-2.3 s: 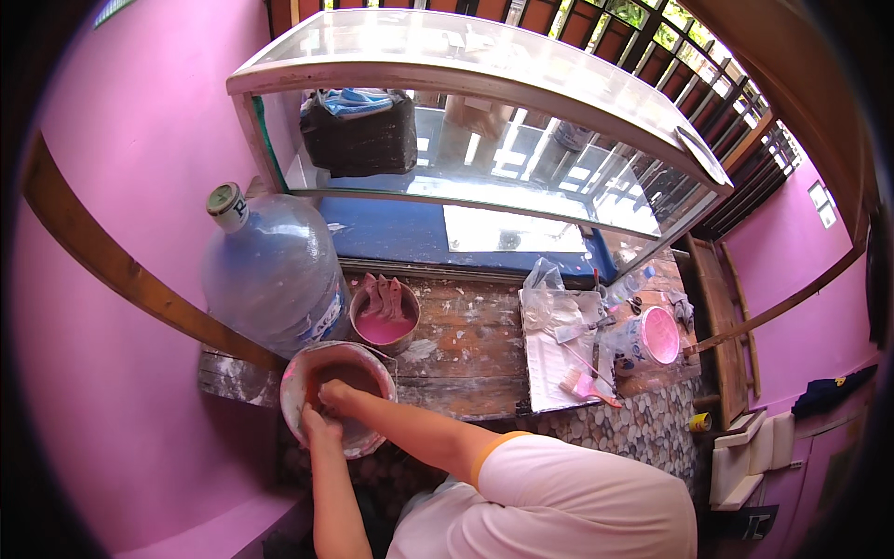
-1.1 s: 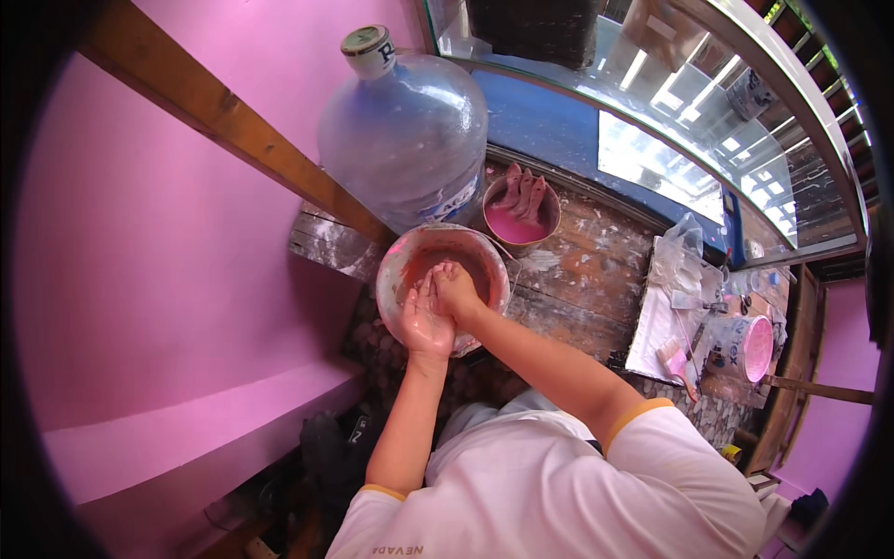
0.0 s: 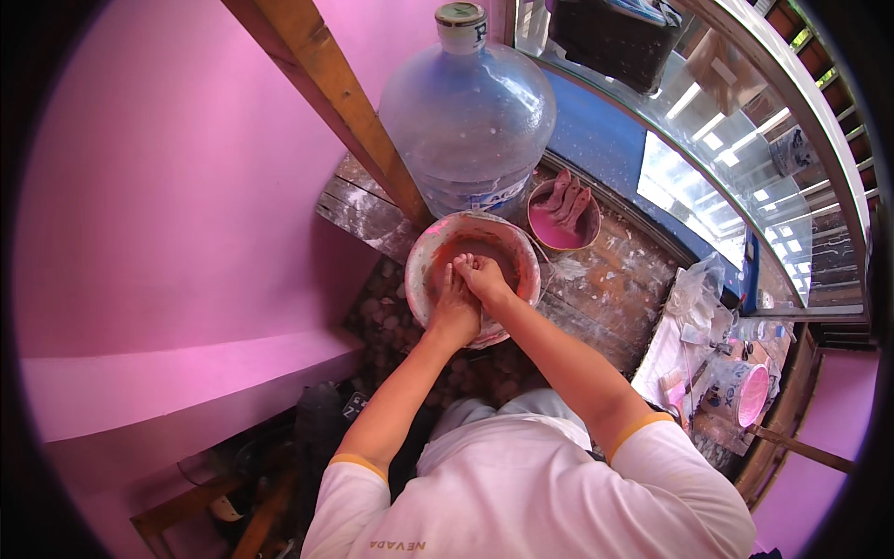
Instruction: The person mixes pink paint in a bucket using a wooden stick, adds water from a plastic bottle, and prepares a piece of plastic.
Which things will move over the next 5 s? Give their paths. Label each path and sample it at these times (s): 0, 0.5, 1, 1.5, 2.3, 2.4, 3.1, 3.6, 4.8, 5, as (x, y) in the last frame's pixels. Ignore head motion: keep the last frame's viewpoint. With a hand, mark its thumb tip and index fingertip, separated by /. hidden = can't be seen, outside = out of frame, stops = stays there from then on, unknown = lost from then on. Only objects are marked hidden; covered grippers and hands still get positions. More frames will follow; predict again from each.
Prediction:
left hand: (475, 303)/(477, 262) (470, 301)/(468, 271) (445, 260)/(459, 259) (449, 256)/(465, 258) (464, 253)/(471, 245) (459, 263)/(461, 250) (438, 267)/(478, 250) (442, 254)/(481, 243) (431, 260)/(450, 259) (440, 254)/(464, 254)
right hand: (455, 258)/(455, 259) (469, 254)/(474, 263) (461, 260)/(453, 271) (457, 296)/(448, 273) (463, 248)/(469, 251) (446, 260)/(459, 257) (479, 226)/(469, 252) (467, 246)/(472, 269) (475, 250)/(470, 255) (455, 250)/(452, 253)

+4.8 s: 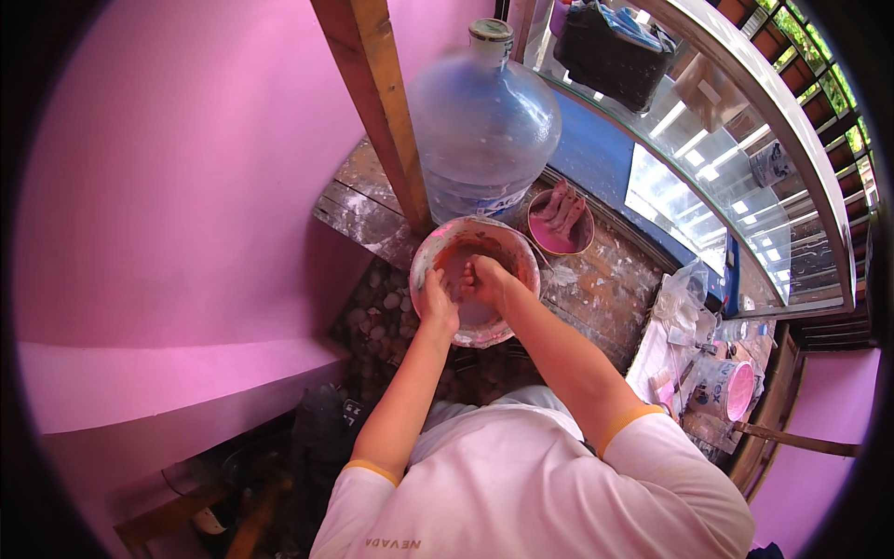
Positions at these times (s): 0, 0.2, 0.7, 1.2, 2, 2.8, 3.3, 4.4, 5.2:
small clear plastic water bottle: (734, 326) (734, 326) (734, 326) (734, 326) (734, 326) (736, 327) (740, 330) (740, 360) (715, 367)
blue bottle cap: (760, 325) (760, 325) (760, 325) (760, 325) (760, 325) (752, 320) (756, 329) (788, 375) (767, 401)
left hand: (426, 267)/(443, 268) (434, 262)/(457, 263) (466, 259)/(476, 264) (453, 241)/(464, 250) (446, 256)/(439, 255) (627, 358)/(621, 349) (704, 349)/(704, 341) (736, 381)/(744, 345) (710, 380)/(720, 355)
right hand: (466, 259)/(462, 263) (450, 258)/(445, 262) (464, 303)/(462, 290) (464, 285)/(458, 278) (558, 302)/(558, 281) (742, 320)/(753, 310) (747, 328)/(756, 323) (777, 374)/(782, 365) (757, 403)/(760, 396)

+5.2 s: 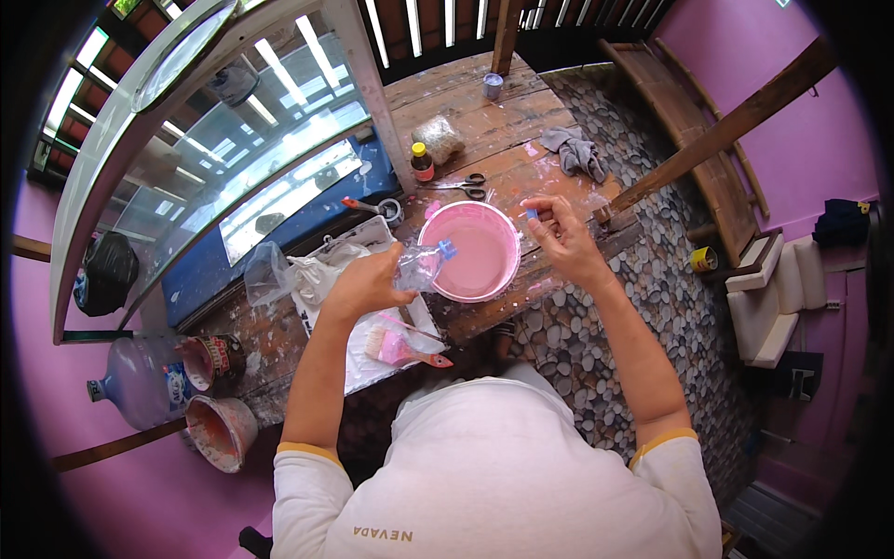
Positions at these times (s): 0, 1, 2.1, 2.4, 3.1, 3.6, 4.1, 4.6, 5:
small clear plastic water bottle: (419, 266) (422, 267) (428, 269) (433, 264) (419, 243) (416, 206) (408, 189) (411, 178) (421, 204)
blue bottle cap: (531, 214) (538, 225) (516, 228) (505, 231) (445, 222) (424, 182) (416, 164) (406, 156) (418, 179)
left hand: (413, 296)/(397, 258) (415, 300)/(399, 262) (422, 302)/(405, 263) (428, 298)/(409, 255) (432, 278)/(404, 225) (436, 238)/(406, 183) (434, 215)/(407, 167) (438, 193)/(405, 154) (359, 237)/(349, 224)
right hand: (532, 224)/(530, 208) (538, 237)/(534, 221) (516, 237)/(513, 220) (506, 241)/(502, 220) (456, 238)/(438, 213) (448, 197)/(419, 175) (427, 176)/(418, 151) (404, 168)/(418, 146) (416, 179)/(426, 160)

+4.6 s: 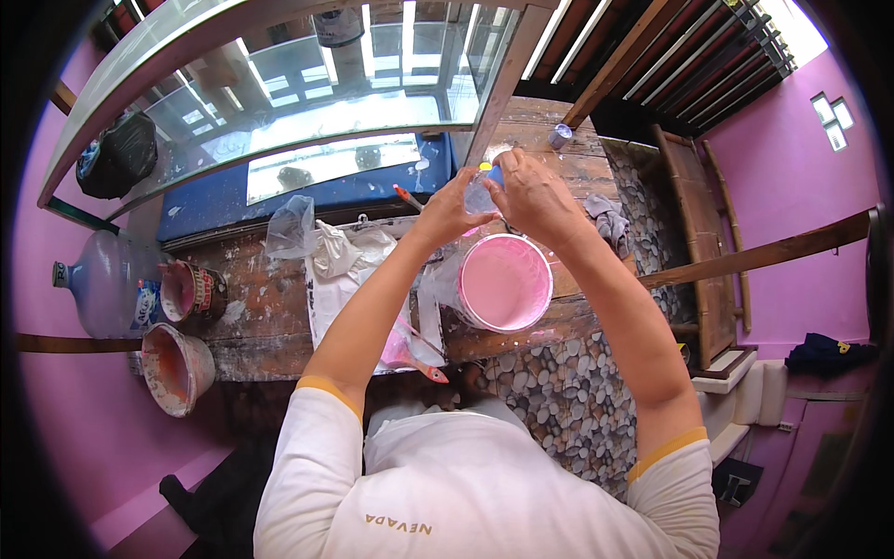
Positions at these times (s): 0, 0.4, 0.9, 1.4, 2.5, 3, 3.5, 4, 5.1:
white bucket of pink paint: (501, 284) (501, 284) (501, 284) (501, 284) (501, 284) (500, 283) (547, 317) (536, 337) (546, 337)
small clear plastic water bottle: (481, 196) (471, 221) (480, 215) stops
blue bottle cap: (494, 176) (481, 198) (495, 193) stops
thin paint-coated stirring stick: (416, 335) (416, 335) (416, 335) (415, 323) (499, 317) (607, 322) (601, 344) (557, 385) (568, 377)
left hand: (496, 219)/(479, 170) (409, 230)/(401, 213) (346, 333)/(351, 335) (342, 329)/(347, 332) (366, 317)/(371, 318) (460, 277)/(447, 266) (515, 306)/(510, 287) (509, 316)/(506, 297) (518, 315)/(514, 294)
right hand: (486, 185)/(504, 170) (477, 197)/(491, 183) (449, 317)/(454, 312) (455, 362)/(461, 352) (580, 351)/(582, 340) (658, 363)/(652, 352) (619, 371)/(620, 359) (575, 404)/(576, 393) (587, 391)/(587, 383)

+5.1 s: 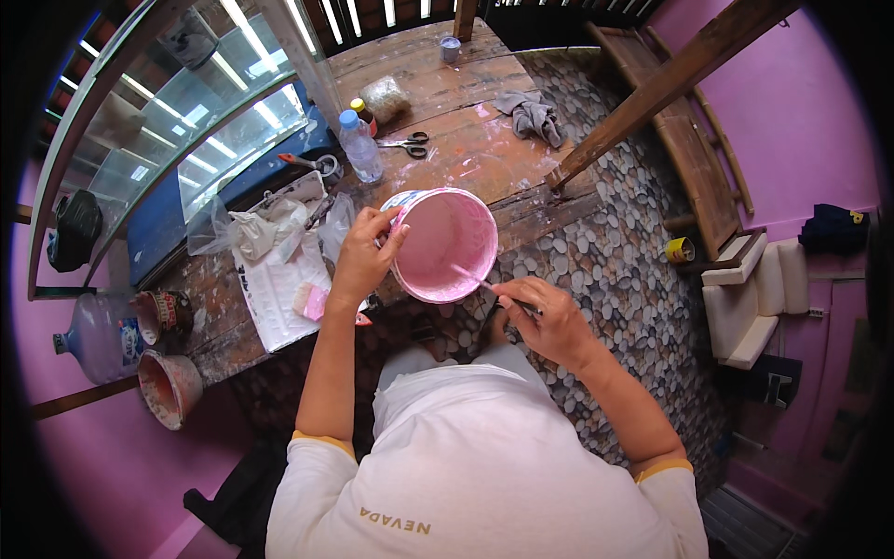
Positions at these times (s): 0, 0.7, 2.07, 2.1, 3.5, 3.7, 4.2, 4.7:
white bucket of pink paint: (440, 245) (446, 247) (467, 228) (469, 229) (470, 233) (466, 230) (455, 222) (434, 219)
thin paint-coated stirring stick: (489, 286) (489, 261) (488, 252) (476, 267) (518, 264) (518, 268) (501, 261) (473, 266)
left hand: (408, 230)/(402, 210) (417, 227)/(413, 207) (445, 189)/(447, 175) (447, 189)/(448, 175) (451, 196)/(452, 182) unknown
right hand: (508, 297)/(504, 286) (508, 294)/(504, 280) (510, 282)/(508, 266) (506, 289)/(503, 274) (530, 286)/(529, 277) (529, 285)/(528, 274) (516, 270)/(514, 260) (495, 267)/(493, 259)

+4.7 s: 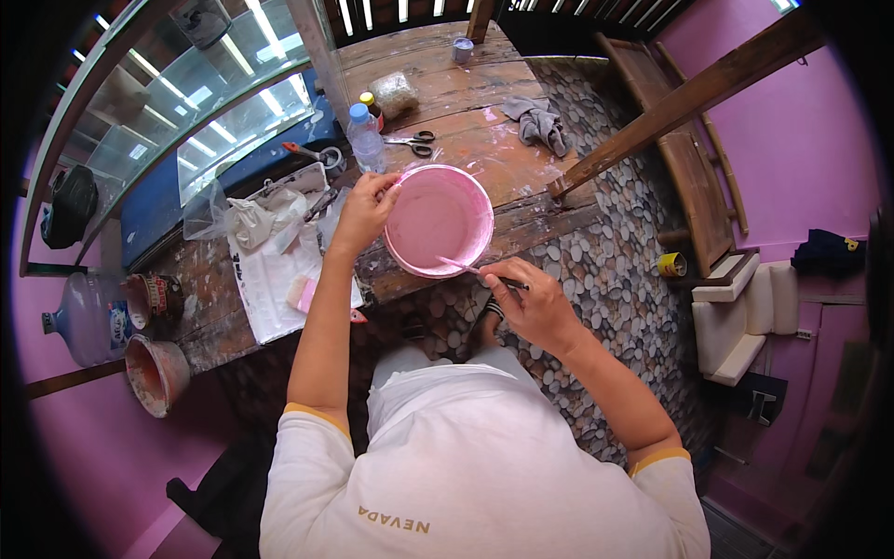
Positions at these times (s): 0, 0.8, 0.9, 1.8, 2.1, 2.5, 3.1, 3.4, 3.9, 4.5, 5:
thin paint-coated stirring stick: (475, 271) (484, 243) (462, 262) (481, 241) (483, 237) (501, 232) (490, 228) (503, 238) (496, 252) (494, 231) (475, 236)
left hand: (400, 188)/(399, 178) (404, 191)/(404, 180) (405, 191)/(405, 180) (383, 195)/(378, 185) (381, 206)/(378, 210) (402, 217)/(399, 219) (409, 202)/(402, 194) (414, 202)/(406, 189) (419, 196)/(412, 184) (416, 192)/(409, 181) (404, 192)/(398, 182)
right hand: (497, 273)/(495, 265) (498, 266)/(496, 253) (486, 279)/(483, 265) (490, 252)/(491, 245) (490, 243)/(491, 236) (507, 242)/(508, 236) (505, 245)/(503, 235) (510, 254)/(510, 245) (504, 263)/(504, 252) (504, 253)/(504, 242) (489, 255)/(484, 241)

